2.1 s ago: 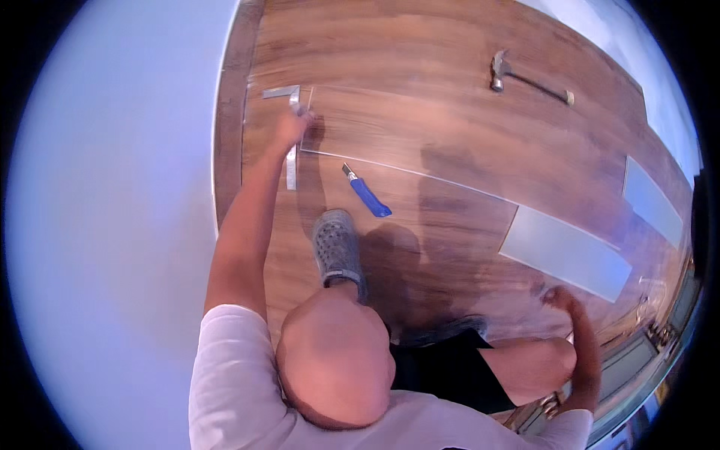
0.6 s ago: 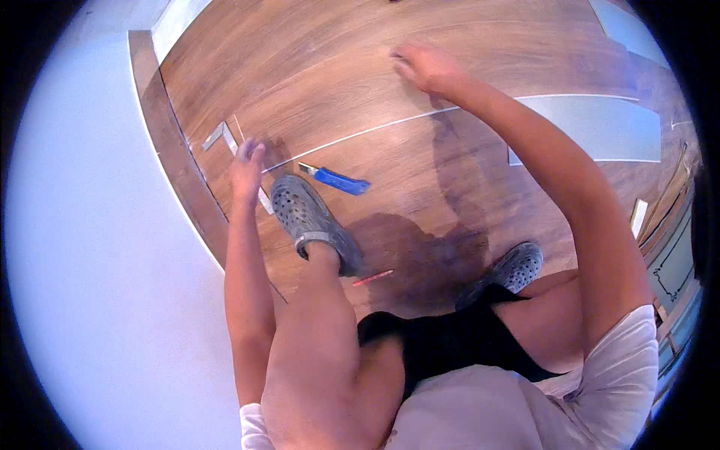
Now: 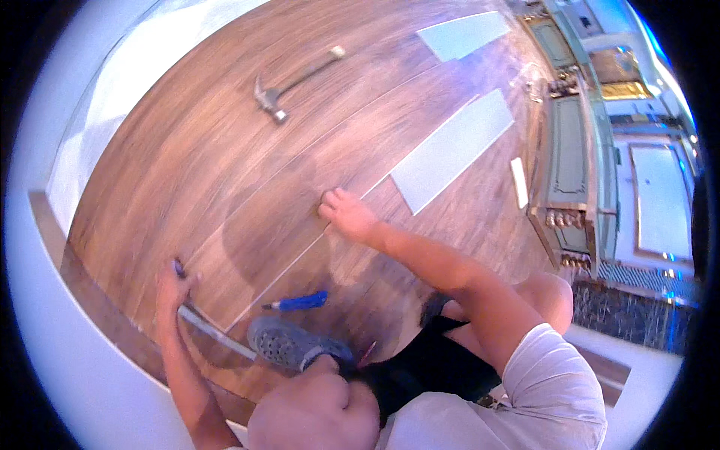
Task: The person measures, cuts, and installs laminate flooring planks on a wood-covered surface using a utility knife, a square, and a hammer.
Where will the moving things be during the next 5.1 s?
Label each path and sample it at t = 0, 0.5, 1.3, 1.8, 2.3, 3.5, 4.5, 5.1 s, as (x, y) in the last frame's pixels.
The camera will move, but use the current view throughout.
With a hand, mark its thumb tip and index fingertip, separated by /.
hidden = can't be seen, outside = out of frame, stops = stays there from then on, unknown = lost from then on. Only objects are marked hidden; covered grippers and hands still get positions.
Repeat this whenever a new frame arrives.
long laminate plank with grey backing: (304, 200) (293, 189) (304, 196) (301, 199) (288, 204) (285, 198) (345, 166) (414, 169)
left hand: (203, 283)/(188, 271) (159, 306)/(148, 306) (193, 295)/(190, 293) (206, 273)/(198, 278) (213, 276)/(198, 288) (218, 288)/(204, 295) (193, 335)/(189, 318) (175, 331)/(189, 306)
right hand: (336, 236)/(333, 217) (328, 194)/(335, 183) (369, 186)/(362, 185) (235, 235)/(237, 210) (213, 246)/(215, 213) (212, 242)/(218, 217) (210, 244)/(205, 225) (293, 242)/(276, 218)

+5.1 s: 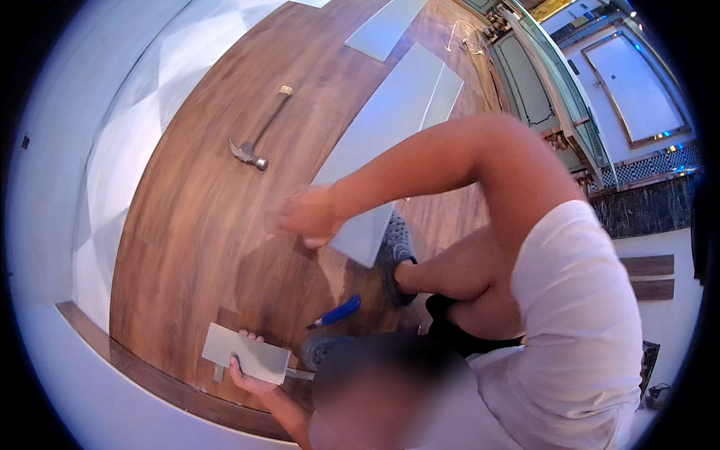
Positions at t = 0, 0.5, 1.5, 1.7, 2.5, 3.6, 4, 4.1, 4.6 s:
long laminate plank with grey backing: (382, 141) (438, 137) (394, 44) stops
short laminate offcut: (246, 353) (246, 349) (182, 336) (148, 296) (129, 260) (105, 205) (105, 252) (108, 272) (119, 227)
full laminate plank with grey backing: (388, 25) (388, 25) (388, 25) (388, 25) (388, 25) (388, 25) (387, 20) (387, 24) (380, 10)
blue utility knife: (338, 313) (338, 313) (291, 259) (318, 173) (363, 155) stops
left hand: (230, 359)/(237, 333) (222, 358)/(233, 328) (201, 341)/(160, 329) (169, 290)/(130, 277) (137, 243)/(121, 262) (94, 198)/(92, 203) (90, 243)/(92, 249) (97, 268)/(99, 270) (108, 213)/(112, 217)
right hand: (309, 240)/(288, 226) (418, 235)/(411, 226) (310, 255)/(308, 253) (336, 175)/(328, 169) (383, 153)/(379, 147) (407, 81)/(415, 82) (386, 69)/(401, 74) (387, 70)/(402, 77) (391, 56)/(394, 62)

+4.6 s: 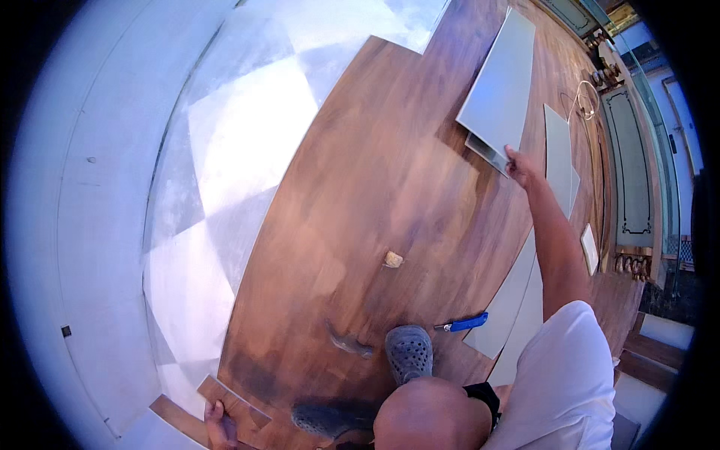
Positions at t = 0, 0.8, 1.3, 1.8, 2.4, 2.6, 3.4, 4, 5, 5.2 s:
short laminate offcut: (234, 408) (267, 366) (241, 392) (266, 419) (251, 413) (252, 414) (242, 395) (245, 389) (258, 415) (249, 409)
full laminate plank with grey backing: (503, 84) (390, 250) (293, 338) (337, 290) (267, 290) (264, 296) (257, 326) (251, 333) (249, 317) (247, 346)
left hand: (218, 402)/(218, 393) (255, 362)/(253, 345) (237, 397)/(229, 384) (259, 427)/(258, 419) (237, 413)/(236, 404) (237, 416)/(234, 406) (231, 392)/(231, 388) (235, 389)/(238, 395) (249, 417)/(250, 418) (249, 409)/(249, 408)
right hand: (504, 146)/(506, 156) (319, 374)/(321, 379) (442, 162)/(433, 178) (456, 218)/(451, 204) (313, 255)/(311, 243) (308, 262)/(306, 251) (311, 302)/(312, 294) (294, 313)/(276, 311) (293, 341)/(276, 335) (280, 330)/(270, 323)

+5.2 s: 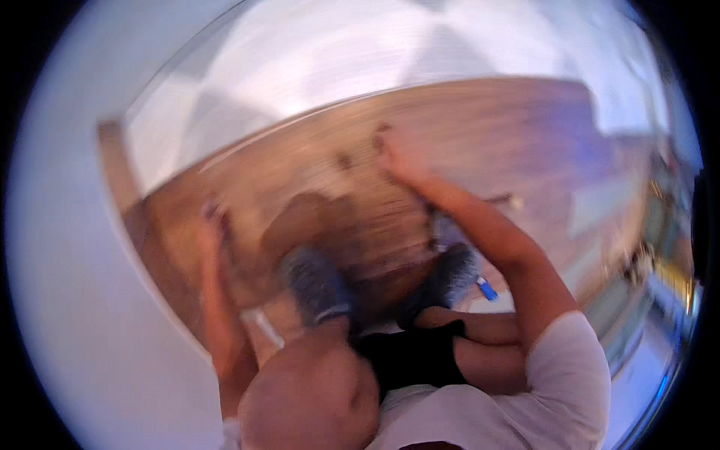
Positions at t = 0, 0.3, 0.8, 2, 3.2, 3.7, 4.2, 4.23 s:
short laminate offcut: (223, 205) (251, 181) stops
left hand: (225, 204)/(221, 203) (244, 191)/(241, 203) (244, 189)/(238, 201) (242, 189)/(236, 201) (244, 187)/(235, 199) (247, 187)/(237, 198) (245, 183)/(235, 189) (244, 181)/(233, 186)
right hand: (380, 152)/(378, 137) (376, 108)/(378, 84) stops

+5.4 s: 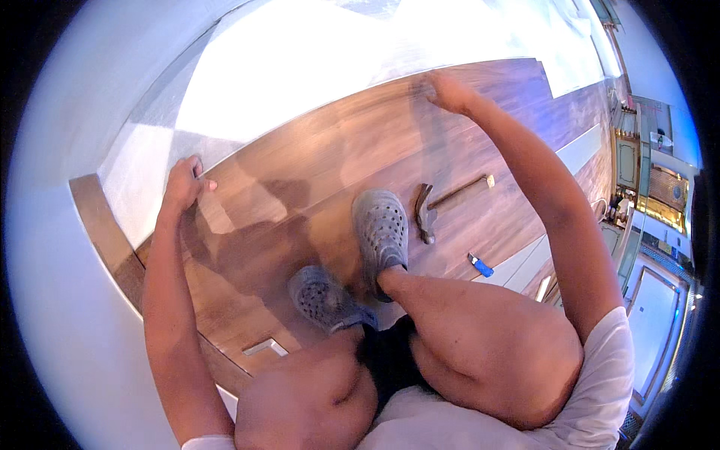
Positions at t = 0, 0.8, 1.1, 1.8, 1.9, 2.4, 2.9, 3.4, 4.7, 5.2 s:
short laminate offcut: (218, 189) (214, 216) (215, 214) (203, 206) (206, 205) (177, 182) (164, 175) (162, 176) (163, 186) (161, 192)
full laminate plank with grey backing: (382, 118) (354, 138) (354, 135) (345, 132) (345, 134) (342, 99) (316, 99) (313, 97) (379, 54) (326, 72)
left hand: (210, 187)/(195, 176) (202, 228)/(200, 234) (206, 226)/(206, 233) (229, 211)/(194, 181) (227, 207)/(204, 165) (188, 137)/(178, 145) (176, 119)/(171, 133) (167, 116)/(165, 119) (154, 139)/(155, 150) (157, 137)/(154, 145)
right hand: (426, 97)/(424, 83) (404, 83)/(409, 70) (406, 83)/(412, 73) (408, 85)/(425, 72) (409, 84)/(426, 72) (386, 55)/(399, 49) (405, 36)/(423, 41) (397, 26)/(414, 32) (360, 33)/(379, 35) (374, 25)/(389, 27)

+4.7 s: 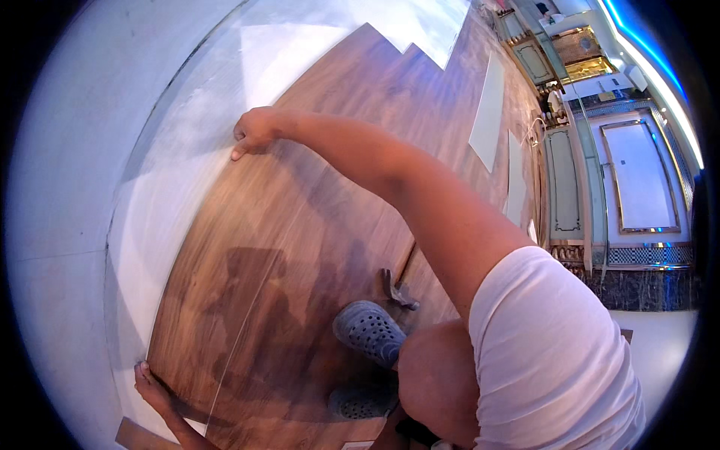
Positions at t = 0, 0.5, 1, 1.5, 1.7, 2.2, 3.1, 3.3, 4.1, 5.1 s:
short laminate offcut: (180, 394) (183, 401) (163, 381) (172, 408) (173, 427) (173, 435) (173, 429) (173, 432) (177, 437) (171, 434)
full laminate plank with grey backing: (264, 169) (231, 229) (235, 241) (212, 273) (197, 303) (186, 317) (196, 309) (194, 312) (192, 315) (189, 320)
left hand: (143, 364)/(150, 369) (144, 362)/(146, 366) (152, 327)/(155, 337) (145, 360)/(142, 362) (144, 386)/(142, 388) (144, 402)/(140, 401) (146, 395)/(142, 395) (146, 398)/(143, 397) stops
right hand: (234, 162)/(253, 146) (241, 146)/(256, 133) (266, 102)/(285, 96) (248, 123)/(270, 117) (220, 156)/(242, 149) (204, 184)/(218, 178) (205, 185)/(216, 175) stops

